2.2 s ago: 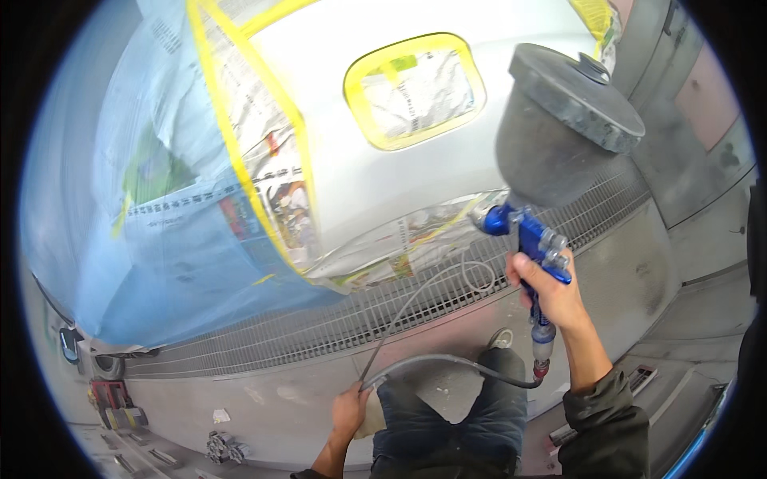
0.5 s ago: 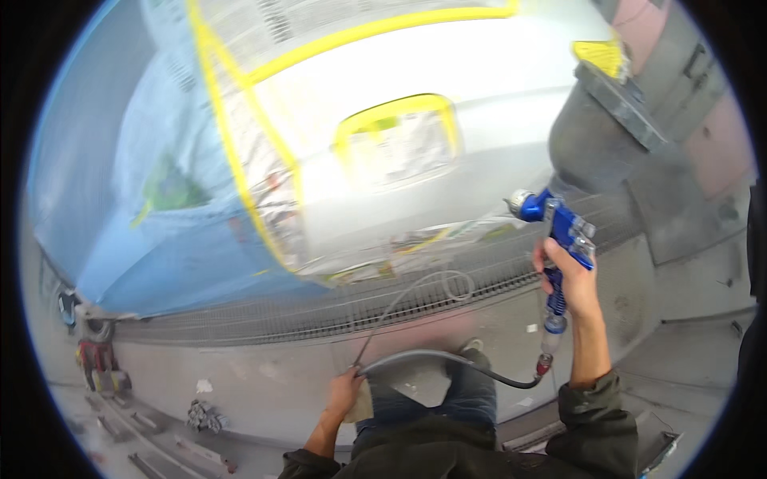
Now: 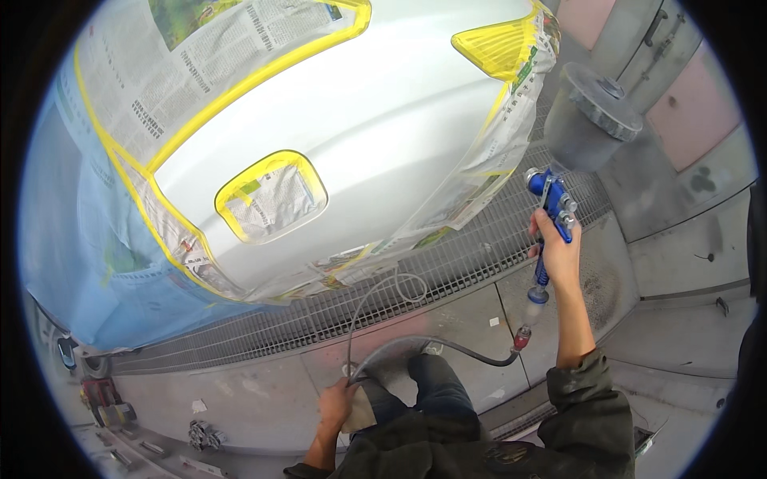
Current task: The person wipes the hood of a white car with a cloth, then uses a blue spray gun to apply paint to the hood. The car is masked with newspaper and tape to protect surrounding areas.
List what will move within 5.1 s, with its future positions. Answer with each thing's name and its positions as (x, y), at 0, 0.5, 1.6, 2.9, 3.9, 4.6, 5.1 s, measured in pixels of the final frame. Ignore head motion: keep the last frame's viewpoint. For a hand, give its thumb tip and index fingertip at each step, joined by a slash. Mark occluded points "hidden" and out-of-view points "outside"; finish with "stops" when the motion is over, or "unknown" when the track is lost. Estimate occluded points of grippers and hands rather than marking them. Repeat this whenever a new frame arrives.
blue spray gun with gray cup: (552, 192) (432, 219) (562, 264) (501, 322) (416, 355) (441, 351) (471, 339)
gray air hose: (395, 341) (368, 366) (366, 373) (340, 381) (344, 363) (345, 358) (337, 374)
beige wiping cloth: (360, 411) (344, 415) (345, 422) (326, 425) hidden hidden hidden
left hand: (357, 386)/(349, 385) (335, 390)/(330, 387) (342, 397)/(337, 394) (334, 400)/(330, 393) (392, 406)/(393, 403) (408, 404)/(411, 400) (403, 413)/(409, 395)
right hand: (541, 208)/(537, 218) (430, 249)/(428, 259) (556, 284)/(547, 278) (493, 342)/(483, 332) (405, 368)/(394, 359) (427, 364)/(418, 358) (452, 354)/(443, 349)

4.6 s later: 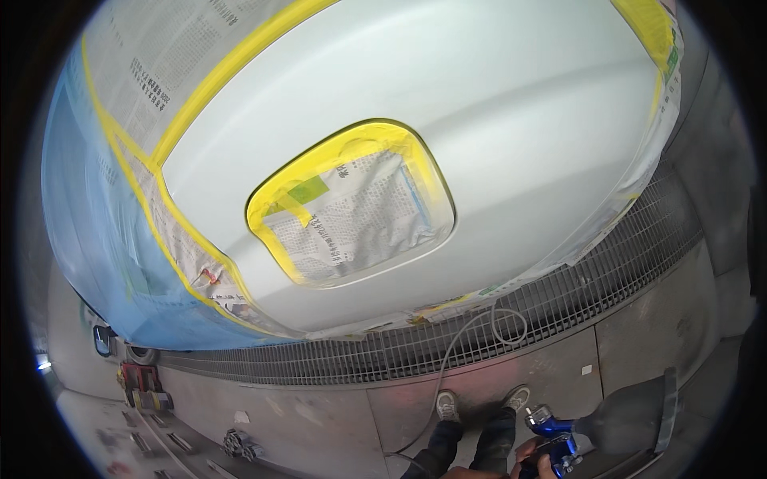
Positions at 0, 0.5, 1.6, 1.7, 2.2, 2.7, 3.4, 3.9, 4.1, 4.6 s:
blue spray gun with gray cup: (561, 436) (602, 422) (622, 416) (625, 420) hidden hidden hidden hidden hidden hidden
gray air hose: (428, 425) (412, 441) (401, 434) (394, 438) (415, 409) (427, 456) (422, 466) stops
beige wiping cloth: hidden hidden hidden hidden (395, 478) outside outside stops
left hand: outside outside/(496, 471) outside/(448, 470) outside/(440, 472) (406, 465)/(412, 457) (405, 476)/(403, 471) outside stops
right hand: (542, 453)/(528, 441) (576, 442)/(564, 432) (606, 441)/(582, 432) (606, 445)/(585, 433) unknown

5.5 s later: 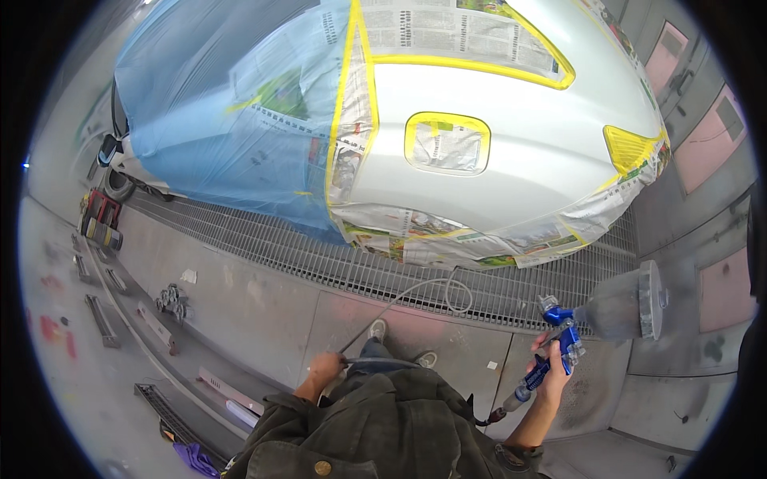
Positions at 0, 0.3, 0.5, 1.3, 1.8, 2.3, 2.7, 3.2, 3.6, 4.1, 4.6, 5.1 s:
blue spray gun with gray cup: (566, 326) (542, 319) (548, 316) (448, 313) (454, 284) (442, 215) (447, 205) (442, 193) (444, 184) (445, 185) (441, 181) (443, 197)
gray air hose: (354, 341) (350, 343) (347, 340) (330, 323) (320, 330) (292, 325) stops
beige wiping cloth: (334, 383) (323, 369) (318, 362) (294, 329) (280, 326) (253, 322) stops
left hand: (346, 367)/(344, 363) (343, 368)/(341, 365) (339, 363)/(338, 360) (312, 317)/(313, 315) (299, 318)/(299, 316) (272, 313)/(272, 310) (275, 313)/(275, 312) stops
right hand: (555, 341)/(552, 332) (532, 338)/(531, 326) (537, 334)/(535, 324) (426, 324)/(439, 316) (434, 293)/(442, 289) (426, 225)/(421, 223) (432, 216)/(428, 215) (426, 201)/(423, 203) (427, 196)/(424, 194) (430, 194)/(426, 196) (428, 190)/(419, 194) (428, 208)/(423, 208)

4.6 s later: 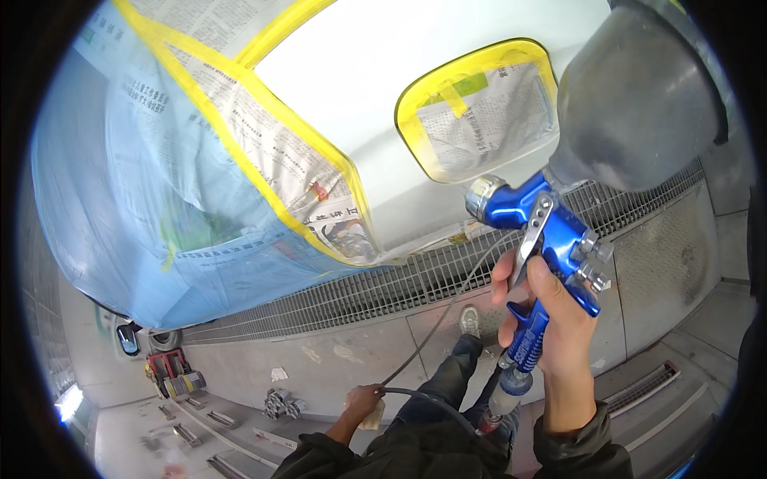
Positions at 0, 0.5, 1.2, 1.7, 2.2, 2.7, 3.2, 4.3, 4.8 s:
blue spray gun with gray cup: (543, 211) (557, 236) (629, 289) (650, 251) (651, 253) (607, 304) (592, 340) (569, 338) (607, 330)
gray air hose: (410, 393) (410, 394) (423, 382) (437, 376) (429, 374) (420, 387) (421, 397) (510, 326) (532, 321)
beige wiping cloth: (373, 416) (373, 416) (380, 411) (394, 410) (388, 408) (380, 411) (384, 411) (563, 375) (582, 363)
left hand: (384, 394)/(383, 390) (385, 394)/(383, 390) (394, 391)/(391, 386) (407, 386)/(404, 382) (398, 385)/(395, 382) (392, 389)/(390, 389) (399, 391)/(398, 389) (575, 369)/(589, 353) (594, 357)/(599, 339)
right hand: (539, 256)/(512, 252) (550, 286)/(528, 268) (612, 325)/(602, 302) (634, 291)/(623, 271) (630, 291)/(624, 272) (598, 340)/(577, 320) (588, 363)/(567, 355) (569, 348)/(559, 337) (600, 342)/(590, 337)

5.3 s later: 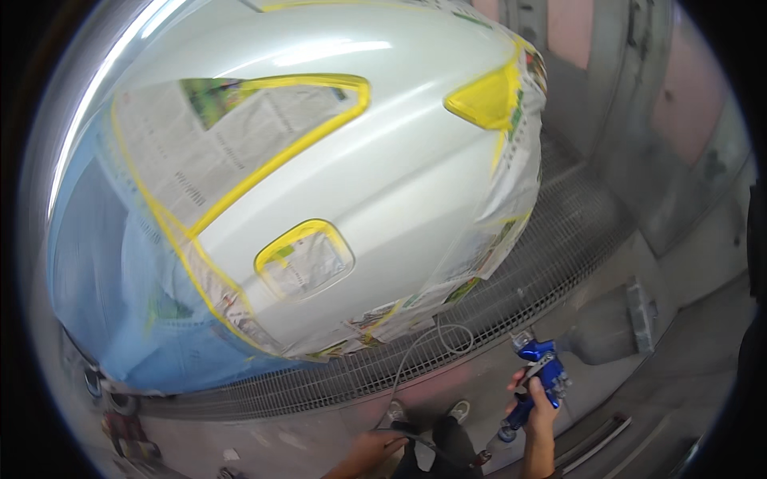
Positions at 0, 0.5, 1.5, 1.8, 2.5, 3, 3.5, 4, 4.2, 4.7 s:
blue spray gun with gray cup: (544, 359) (462, 385) (385, 467) outside outside outside outside outside outside outside
gray air hose: (400, 432) (350, 466) (294, 448) (279, 455) outside outside outside (176, 466) (170, 440) (162, 430)
beige wiping cloth: (386, 465) outside (309, 478) outside (260, 445) (236, 443) (219, 444) (212, 426) (204, 424) (203, 422)
left hand: (405, 444)/(405, 437) (434, 471)/(428, 461) outside outside/(296, 477) (268, 436)/(254, 434) (242, 441)/(239, 429) (223, 442)/(221, 429) (213, 418)/(212, 410) (206, 417)/(207, 411) (207, 410)/(206, 409)
right hand: (533, 379)/(526, 370) (456, 414)/(452, 400) (360, 476)/(387, 467) outside outside outside outside outside outside outside

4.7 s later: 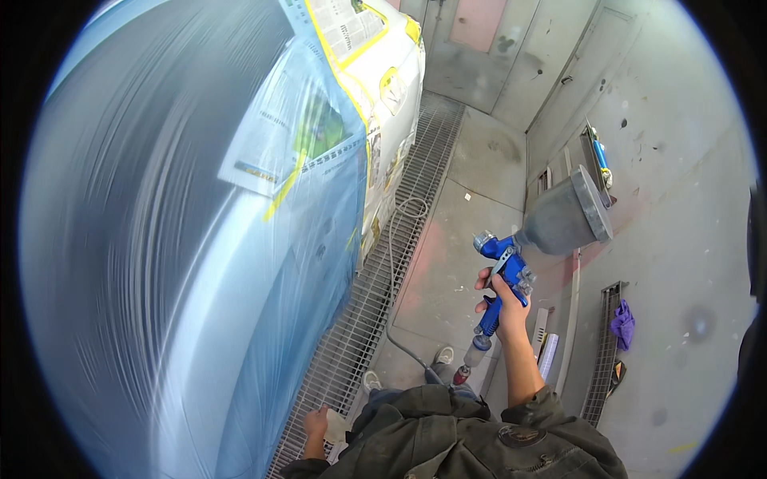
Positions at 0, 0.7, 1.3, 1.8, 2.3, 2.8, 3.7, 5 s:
blue spray gun with gray cup: (507, 255) (566, 193) (527, 145) (491, 100) (498, 91) (486, 126) (476, 129) (467, 143)
gray air hose: (387, 323) (507, 246) (495, 201) (471, 229) (452, 247) (458, 258) (445, 251) (442, 274)
beige wiping cloth: (334, 429) (405, 377) (412, 343) (471, 253) (489, 256) (490, 278) (486, 272) (453, 302)
left hand: (326, 406)/(321, 415) (404, 361)/(385, 370) (402, 331)/(390, 342) (466, 237)/(456, 237) (483, 241)/(477, 247) (479, 265)/(478, 274) (476, 259)/(472, 266) (445, 286)/(439, 295)
right hand: (496, 276)/(493, 265) (563, 207)/(555, 203) (528, 157)/(521, 155) (492, 107)/(486, 106) (499, 97)/(495, 99) (490, 125)/(484, 138) (480, 131)/(474, 138) (470, 151)/(463, 152)

